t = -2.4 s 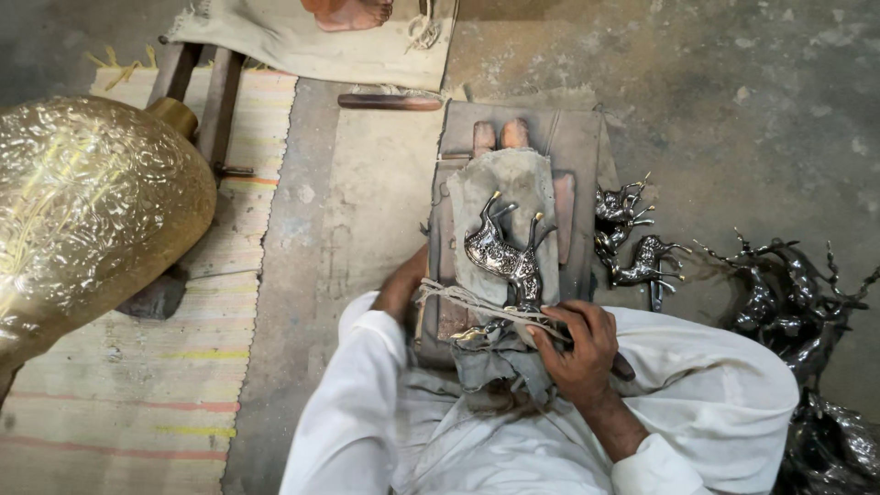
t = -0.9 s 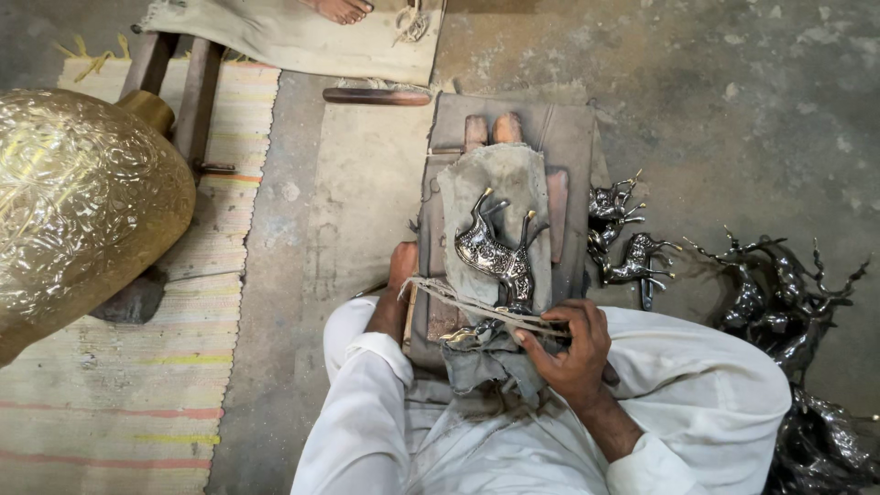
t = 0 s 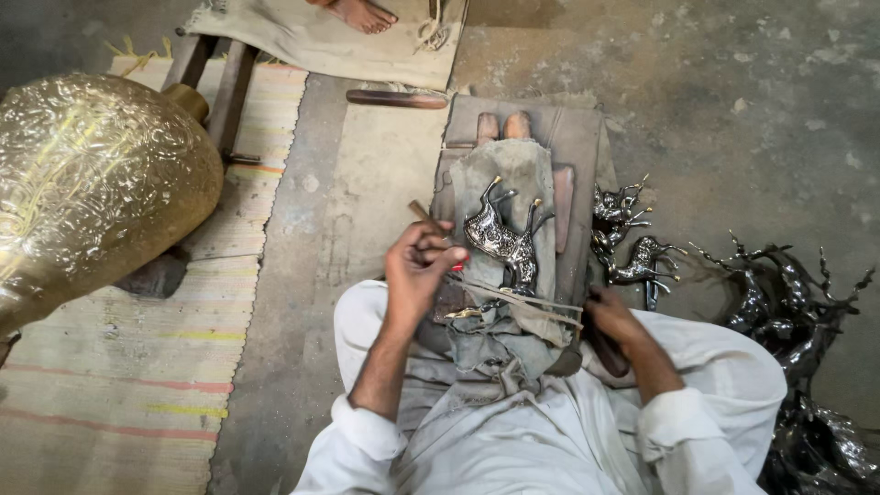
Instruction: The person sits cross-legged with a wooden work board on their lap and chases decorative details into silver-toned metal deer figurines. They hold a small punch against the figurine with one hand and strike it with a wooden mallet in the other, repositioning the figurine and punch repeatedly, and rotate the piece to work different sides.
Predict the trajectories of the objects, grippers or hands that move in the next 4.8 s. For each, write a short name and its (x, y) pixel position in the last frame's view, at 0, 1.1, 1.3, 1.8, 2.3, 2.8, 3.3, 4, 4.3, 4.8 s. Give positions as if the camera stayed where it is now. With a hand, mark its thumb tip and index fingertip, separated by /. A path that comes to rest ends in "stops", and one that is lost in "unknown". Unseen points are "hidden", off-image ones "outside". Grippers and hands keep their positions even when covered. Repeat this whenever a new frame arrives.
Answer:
dark wooden mallet stick: (602, 344) (632, 229) (674, 229) (676, 231) (677, 233) (665, 224) (657, 208) (671, 203) (684, 205) (684, 199)
small metal punch: (435, 230) (500, 253) (496, 256) (488, 257) (492, 246) (493, 253) (497, 245) (506, 243) stops
left hand: (464, 248)/(450, 232) (497, 255)/(500, 239) (491, 261)/(499, 237) (477, 254)/(490, 243) (501, 256)/(493, 238) (488, 263)/(493, 246) (507, 255)/(496, 241) (513, 256)/(512, 246) (508, 253)/(514, 240) (516, 259)/(517, 238)
right hand: (569, 290)/(566, 275) (654, 237)/(632, 195) (654, 229)/(630, 212) (679, 244)/(647, 215) (669, 258)/(647, 207) (643, 225)/(615, 208) (658, 220)/(638, 187) (678, 227)/(646, 185) (678, 223)/(652, 184) (687, 210)/(650, 182)

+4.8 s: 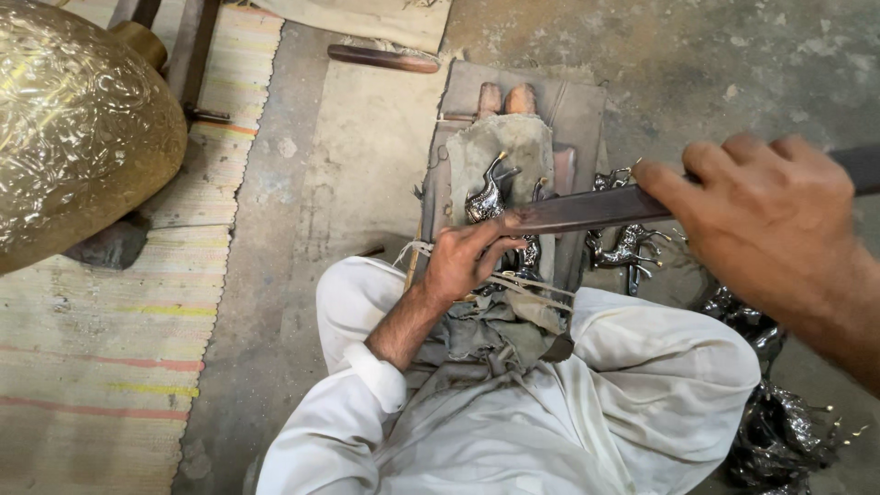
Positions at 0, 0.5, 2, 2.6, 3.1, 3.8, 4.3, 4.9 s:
dark wooden mallet stick: (701, 194) (710, 207) (708, 198) (708, 194) (706, 194) (685, 159) (704, 202) (691, 166)
small metal punch: (502, 224) (506, 223) (522, 228) stops
left hand: (510, 242)/(513, 221) (504, 237)/(503, 226) (522, 246)/(517, 232) (524, 245)/(523, 227) stops
right hand: (695, 203)/(662, 171) (710, 213)/(683, 184) (706, 219)/(680, 174) (691, 213)/(676, 172) (703, 206)/(674, 170) (694, 200)/(677, 158) (694, 226)/(676, 181) (700, 197)/(682, 155)

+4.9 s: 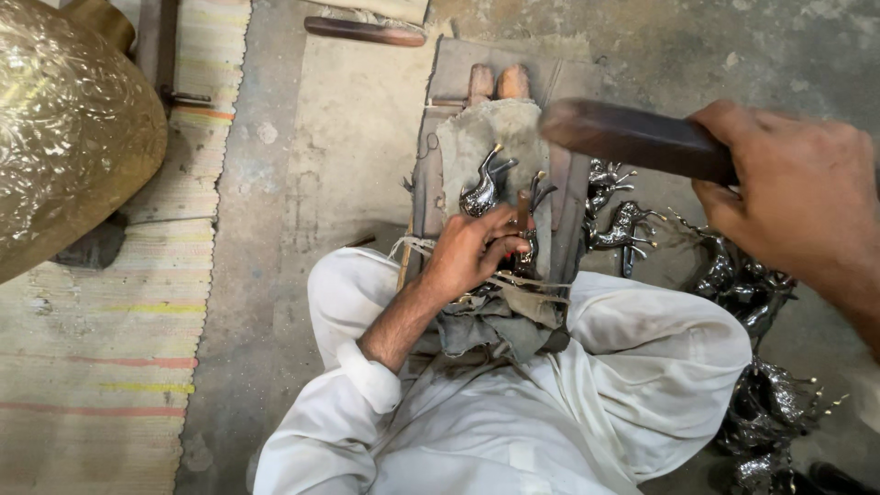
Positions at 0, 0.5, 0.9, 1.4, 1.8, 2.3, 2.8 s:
dark wooden mallet stick: (694, 151) (701, 162) (714, 170) (674, 150) (666, 152) (636, 252) (648, 230)
small metal punch: (523, 214) (523, 215) (523, 213) (523, 218) (471, 203) (514, 214) (531, 225)
left hand: (518, 242)/(521, 218) (517, 243)/(519, 220) (518, 247)/(522, 223) (517, 250)/(516, 229) (492, 234)/(488, 210) (521, 249)/(512, 218) (531, 251)/(524, 224)
right hand: (702, 184)/(686, 140) (698, 191)/(680, 144) (701, 193)/(684, 150) (683, 191)/(679, 147) (634, 209)/(623, 190) (615, 283)/(606, 260) (630, 251)/(646, 222)

